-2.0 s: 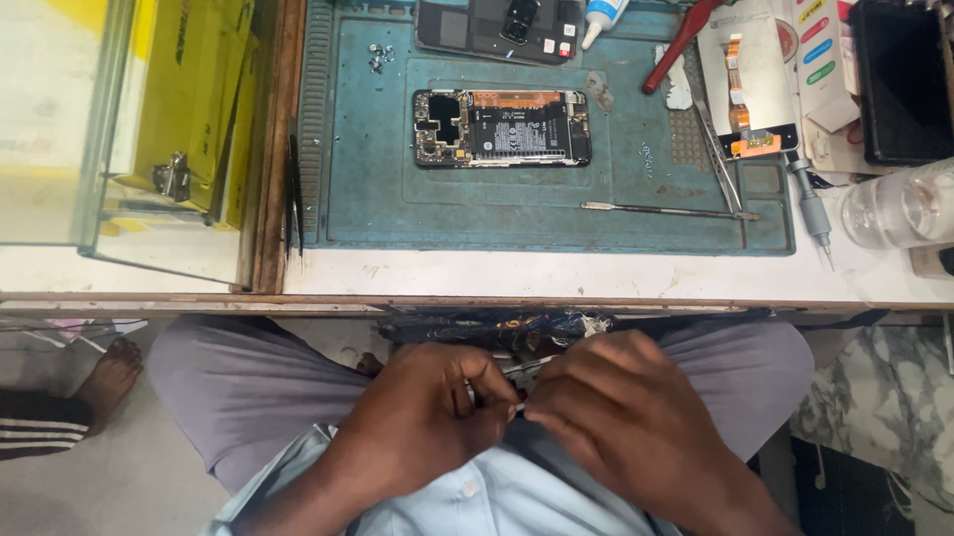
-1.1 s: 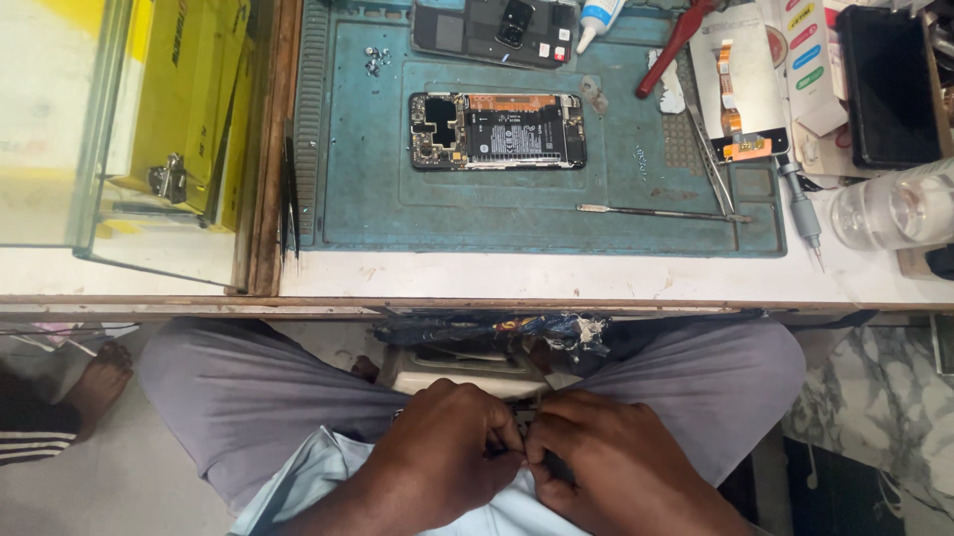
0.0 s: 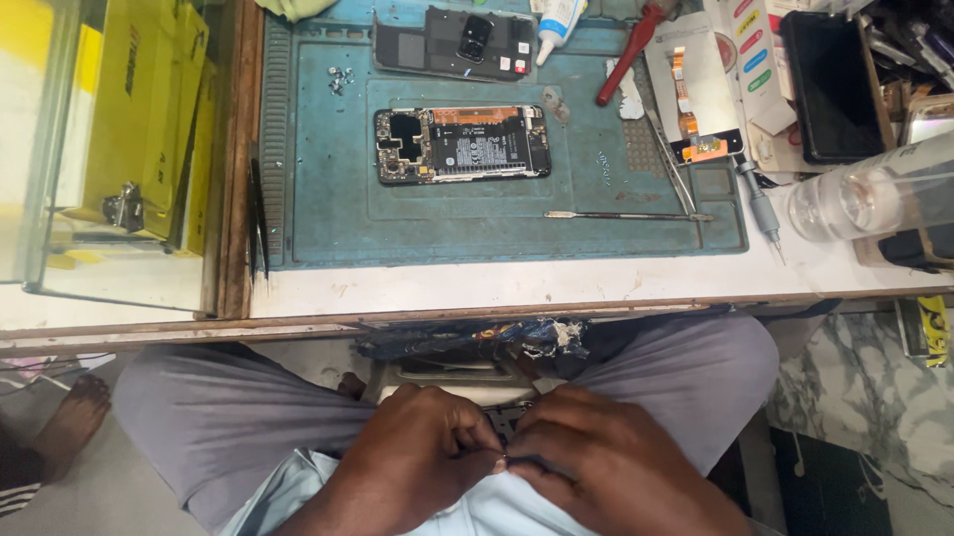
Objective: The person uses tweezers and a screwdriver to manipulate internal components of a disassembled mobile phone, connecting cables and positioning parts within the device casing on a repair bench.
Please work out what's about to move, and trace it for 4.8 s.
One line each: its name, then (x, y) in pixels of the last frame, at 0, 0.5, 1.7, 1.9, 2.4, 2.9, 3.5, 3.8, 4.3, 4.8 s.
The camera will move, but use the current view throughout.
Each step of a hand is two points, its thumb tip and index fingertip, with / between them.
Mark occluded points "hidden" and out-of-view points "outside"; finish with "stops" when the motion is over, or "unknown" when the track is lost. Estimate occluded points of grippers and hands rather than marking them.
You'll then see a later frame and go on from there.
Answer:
silver phone mid-frame: (504, 423) (482, 421) (468, 405) (468, 408) (471, 402) (472, 401) (471, 410) (473, 415) (487, 441) (491, 449)
thin metal spudger: (628, 216) (628, 216) (628, 216) (628, 216) (628, 216) (628, 216) (608, 225) (668, 252) (576, 356) (573, 376)
silver tweezers: (671, 161) (671, 161) (671, 161) (671, 161) (651, 165) (683, 152) (639, 184) stops
left hand: (492, 463)/(490, 459) (483, 458)/(489, 452) (478, 445)/(479, 441) (475, 447)/(479, 438) (478, 443)/(482, 432) (477, 446)/(479, 437) (472, 450)/(479, 434) (478, 456)/(485, 447) (482, 482)/(488, 474) (489, 496)/(495, 486)
right hand: (522, 481)/(525, 450) (660, 201)/(659, 191) (645, 223)/(648, 209) (646, 210)/(645, 197) (665, 179)/(679, 170) (681, 174)/(692, 133) (656, 237)/(658, 221) (689, 244)/(703, 228) (558, 421)/(561, 368) (550, 449)/(558, 403)

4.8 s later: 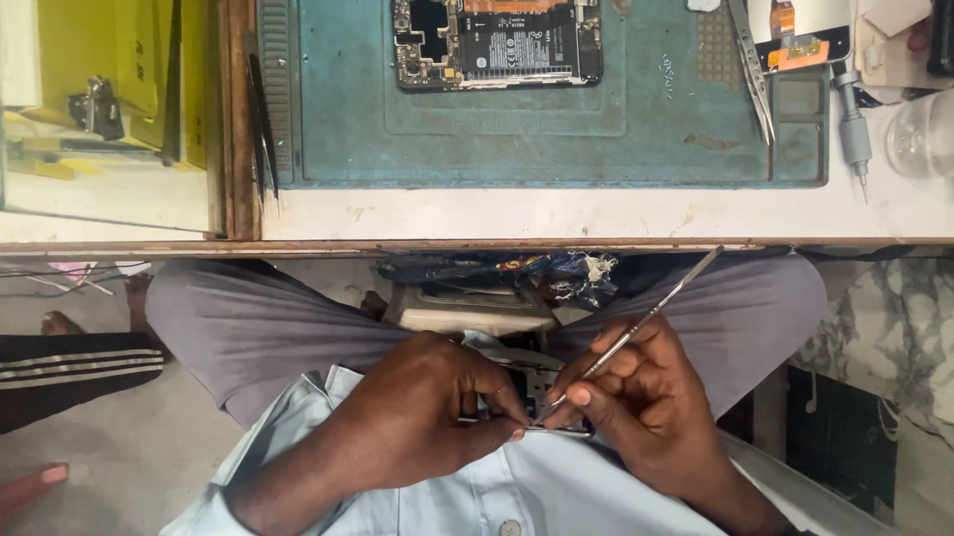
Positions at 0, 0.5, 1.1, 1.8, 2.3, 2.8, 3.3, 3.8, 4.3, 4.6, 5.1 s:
silver phone mid-frame: (519, 387) (518, 396) (510, 385) (496, 382) (497, 383) (500, 383) (507, 386) (500, 363) (506, 345) (510, 340) (512, 339)
thin metal spudger: (630, 332) (622, 346) (627, 364) (638, 379) (645, 384) (656, 394) (790, 389) (588, 408) (583, 405) (596, 405) (603, 410)
left hand: (514, 434)/(520, 425) (512, 443)/(518, 432) (508, 436)/(512, 438) (507, 455)/(507, 449) (510, 455)/(509, 448) (512, 460)/(514, 447) (515, 452)/(512, 440) (518, 437)/(521, 420) (525, 432)/(540, 406) (526, 431)/(536, 395) (524, 430)/(535, 398)
right hand: (582, 389)/(597, 343) (574, 405)/(589, 359) (573, 423)/(587, 375) (574, 429)/(591, 384) (580, 428)/(608, 387) (590, 431)/(613, 393) (652, 399)/(645, 388) (560, 427)/(570, 399) (558, 417)/(584, 395) stops

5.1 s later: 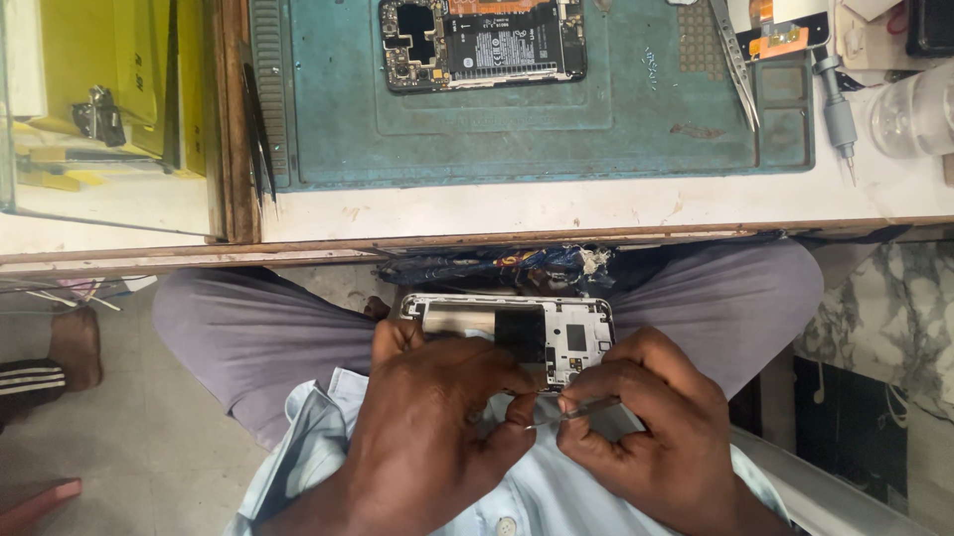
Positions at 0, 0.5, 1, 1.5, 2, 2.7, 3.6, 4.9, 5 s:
silver phone mid-frame: (507, 339) (507, 337) (509, 328) (502, 217) (494, 141) (505, 139) (502, 136) (516, 146) (516, 146)
thin metal spudger: (599, 406) (603, 413) (610, 409) (592, 290) (598, 193) (593, 189) (582, 192) (672, 84) (674, 89)
left hand: (521, 430)/(530, 398) (515, 428)/(514, 408) (522, 421)/(522, 407) (546, 297)/(535, 282) (536, 214)/(526, 204) (545, 207)/(527, 199) (547, 211)/(534, 205) (579, 329)/(577, 284) (563, 330)/(576, 262)
right hand: (554, 421)/(574, 390) (549, 430)/(576, 384) (553, 411)/(580, 376) (583, 292)/(592, 262) (578, 200)/(584, 172) (564, 201)/(577, 180) (560, 200)/(574, 180) (684, 105)/(691, 85) (679, 109)/(684, 89)

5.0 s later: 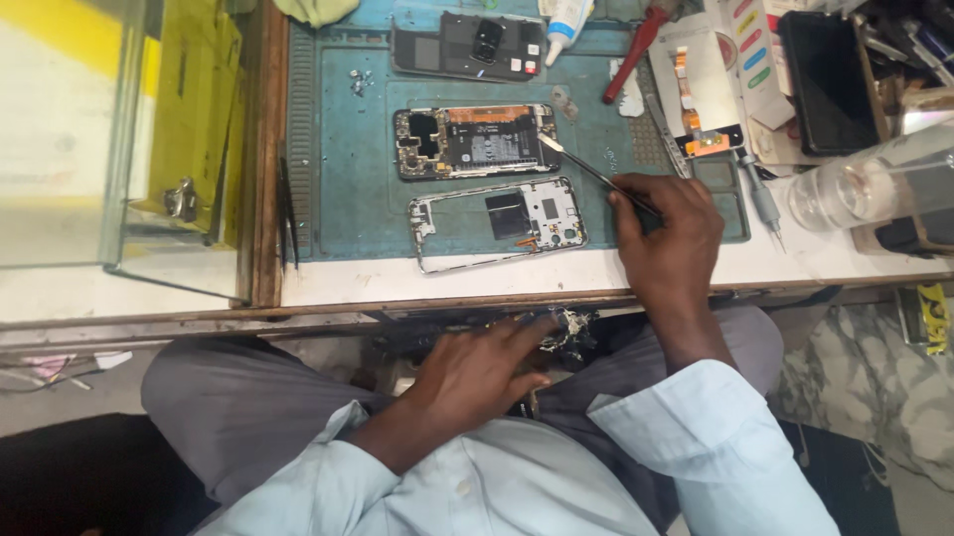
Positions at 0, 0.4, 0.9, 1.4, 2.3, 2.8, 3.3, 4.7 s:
thin metal spudger: (608, 182) (601, 177) (602, 165) (602, 168) (595, 166) (599, 162) (600, 164) (591, 177)
worn wooden drawer: (499, 311) (495, 317) (511, 314) (542, 358) (531, 314) stops
folded banknotes: hidden hidden hidden (577, 356) (577, 356) (596, 368) (484, 411) outside
left hand: (545, 382)/(550, 321) (551, 356)/(560, 313) (553, 378)/(551, 332) (516, 389)/(516, 329) (512, 408)/(494, 400) (552, 369)/(554, 352) (445, 405)/(432, 391) outside
right hand: (615, 195)/(615, 181) (619, 195)/(614, 180) (632, 189)/(620, 167) (640, 210)/(613, 183) (632, 203)/(609, 188) (625, 196)/(613, 182) (626, 194)/(615, 179) (613, 204)/(614, 190)

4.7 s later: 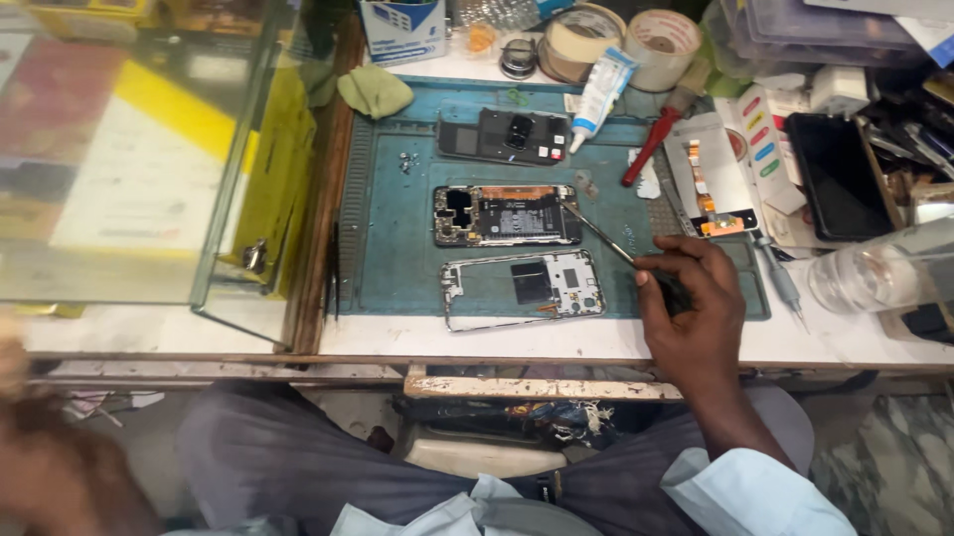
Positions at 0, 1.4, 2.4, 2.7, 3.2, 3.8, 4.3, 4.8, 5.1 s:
left hand: (84, 343)/(35, 340) (543, 334)/(535, 305) (557, 320)/(551, 311) stops
right hand: (642, 277)/(643, 265) (579, 326)/(582, 312) (568, 324)/(578, 312) stops

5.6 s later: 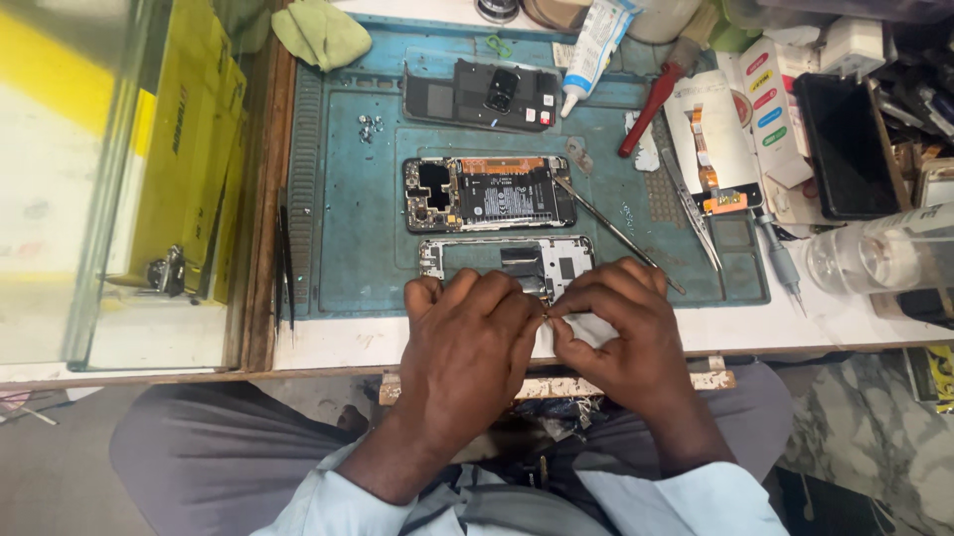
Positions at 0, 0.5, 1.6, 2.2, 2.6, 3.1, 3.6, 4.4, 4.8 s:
silver phone mid-frame: (507, 272) (512, 279) (503, 278) (499, 305) (495, 294) (494, 271) (491, 249) stops
thin metal spudger: (619, 234) (618, 236) (652, 236) stops
silver tweezers: (693, 216) (693, 216) (757, 218) (586, 263) (546, 227) (631, 249) (647, 311) (572, 314) (567, 306)
opened phone body with battery: (489, 194) (489, 194) (489, 194) (499, 200) (488, 171) (489, 159) stops
left hand: (537, 326)/(534, 317) (538, 326)/(531, 315) (523, 332)/(521, 316) (515, 364)/(518, 342) (514, 348)/(514, 332) (516, 320)/(520, 303) (513, 304)/(521, 284) (518, 301)/(517, 295) (522, 303)/(518, 300)
right hand: (554, 329)/(562, 313) (622, 261)/(628, 246) (744, 224)/(746, 202) (546, 248)/(549, 222) (511, 205)/(521, 201) (577, 250)/(592, 220) (592, 300)/(602, 273) (562, 317)/(564, 304) (559, 315)/(563, 306)

